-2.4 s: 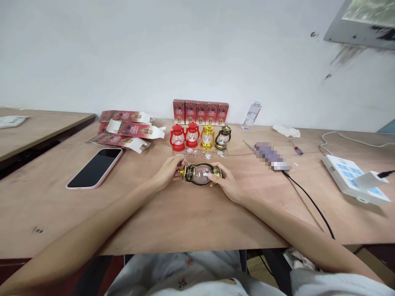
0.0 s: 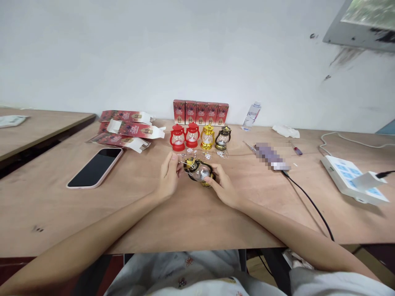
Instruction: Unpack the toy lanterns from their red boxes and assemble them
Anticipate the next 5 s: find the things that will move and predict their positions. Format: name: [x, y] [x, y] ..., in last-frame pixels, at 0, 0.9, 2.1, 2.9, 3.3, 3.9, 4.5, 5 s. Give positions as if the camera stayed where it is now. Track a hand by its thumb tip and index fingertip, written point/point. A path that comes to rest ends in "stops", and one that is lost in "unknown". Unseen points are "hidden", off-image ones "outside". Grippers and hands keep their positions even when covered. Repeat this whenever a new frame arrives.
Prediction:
thin wire lantern handle: [182, 163] hidden [210, 208] [217, 212] [219, 210] [232, 187] [233, 188] [236, 166]
left hand: [179, 152]/[177, 166] [206, 197]/[201, 199] [208, 207]/[203, 208] [209, 215]/[212, 212] [209, 216]/[214, 212] [209, 221]/[224, 206] [209, 229]/[225, 204] [209, 229]/[225, 204]
right hand: [205, 178]/[206, 168] [207, 195]/[206, 195] [209, 196]/[207, 194] [209, 193]/[209, 198] [210, 192]/[211, 196] [225, 169]/[221, 174] [227, 180]/[236, 179] unknown

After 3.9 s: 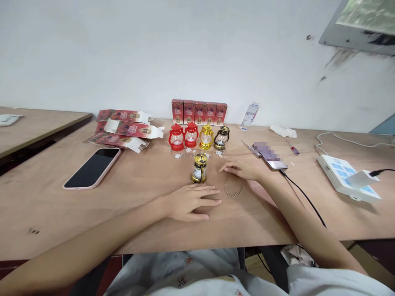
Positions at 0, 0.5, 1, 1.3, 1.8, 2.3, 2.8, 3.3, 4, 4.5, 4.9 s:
bronze toy lantern: [199, 169] [199, 169] [199, 169] [199, 169] [199, 169] [199, 169] [199, 169] [202, 168] [203, 181] [206, 170] [206, 169]
thin wire lantern handle: [232, 186] [233, 187] [235, 166] [236, 157] [235, 155] stops
small white battery cover: hidden hidden hidden hidden hidden hidden hidden hidden [200, 183] [204, 169] [203, 168]
left hand: [208, 221]/[223, 205] [208, 228]/[224, 203] [208, 228]/[224, 203] [208, 228]/[224, 203] [208, 227]/[224, 203] [201, 191]/[208, 180] [202, 185]/[196, 173] [201, 181]/[193, 172] [208, 189]/[207, 168] [198, 180]/[206, 167] [200, 179]/[202, 170]
right hand: [223, 169]/[220, 174] [226, 179]/[235, 178] unknown

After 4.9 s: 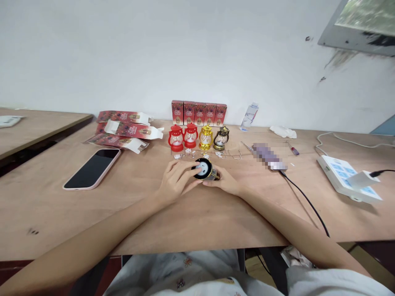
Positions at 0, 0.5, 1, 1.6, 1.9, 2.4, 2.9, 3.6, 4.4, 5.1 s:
bronze toy lantern: [205, 170] [205, 172] [206, 173] [206, 174] [206, 175] [206, 176] [206, 172] [196, 172] stops
small white battery cover: [202, 169] [202, 171] [203, 172] [202, 173] [203, 175] [203, 177] [204, 170] [205, 169] [202, 171] [205, 173]
left hand: [199, 179]/[201, 171] [202, 182]/[199, 174] [203, 183]/[200, 175] [203, 183]/[200, 175] [203, 186]/[200, 177] [200, 184]/[200, 180] [201, 180]/[196, 170] [200, 179]/[202, 159] [194, 181]/[200, 162] [197, 181]/[200, 165]
right hand: [202, 184]/[198, 168] [202, 186]/[198, 171] [202, 186]/[199, 171] [203, 185]/[201, 172] [204, 186]/[203, 174] [207, 181]/[204, 172] [203, 182]/[203, 169] [211, 175]/[208, 170] [238, 151]/[237, 153] [233, 155]/[230, 152]

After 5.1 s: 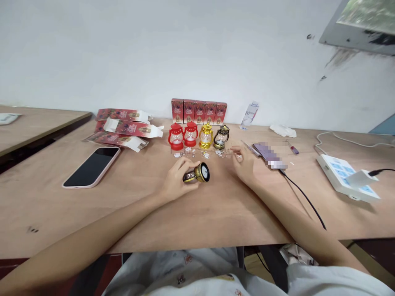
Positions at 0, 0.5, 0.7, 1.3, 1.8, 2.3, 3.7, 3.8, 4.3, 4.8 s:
bronze toy lantern: [196, 173] [196, 176] [196, 176] [196, 179] [196, 181] [199, 182] [198, 179] [197, 179] [196, 180] [196, 182]
small white battery cover: [205, 172] [204, 175] [204, 175] [205, 179] [207, 183] [209, 184] [236, 151] stops
left hand: [197, 179]/[200, 164] [197, 180]/[201, 167] [196, 181]/[200, 167] [197, 184]/[201, 170] [197, 187]/[202, 174] [198, 189]/[206, 175] [197, 184]/[202, 170] [197, 184]/[202, 170] [199, 186]/[202, 171] [202, 188]/[203, 174]
right hand: [233, 154]/[230, 150] [211, 175]/[205, 172] [211, 177]/[202, 173] [211, 178]/[205, 178] [208, 180]/[206, 181] [213, 181]/[209, 182] [239, 147]/[239, 150] [234, 150]/[234, 151] [206, 182]/[204, 182] [205, 184]/[205, 187]

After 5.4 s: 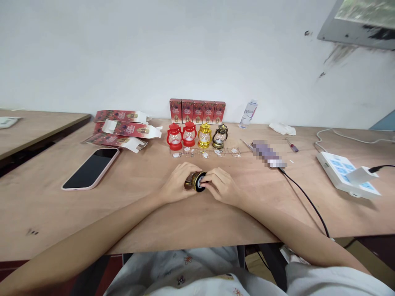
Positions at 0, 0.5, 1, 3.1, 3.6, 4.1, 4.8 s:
right hand: [204, 184]/[202, 185] [205, 185]/[203, 188] [213, 180]/[211, 180] [234, 153]/[236, 150] [233, 153]/[232, 150] [233, 153]/[232, 152] [219, 154]/[216, 153]

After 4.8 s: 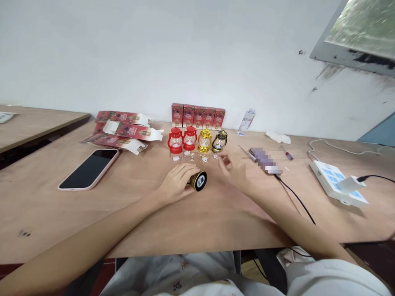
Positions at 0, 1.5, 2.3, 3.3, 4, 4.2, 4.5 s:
bronze toy lantern: [196, 180] [194, 171] [208, 166] [238, 141] [233, 142] stops
left hand: [198, 184]/[201, 173] [189, 173]/[190, 154] [195, 180]/[200, 157] [196, 188]/[204, 180] stops
right hand: [219, 159]/[216, 158] [201, 187]/[203, 179] [208, 180]/[209, 161] [232, 146]/[238, 142] [235, 148]/[237, 143] [237, 148]/[239, 142] [238, 149]/[239, 145]

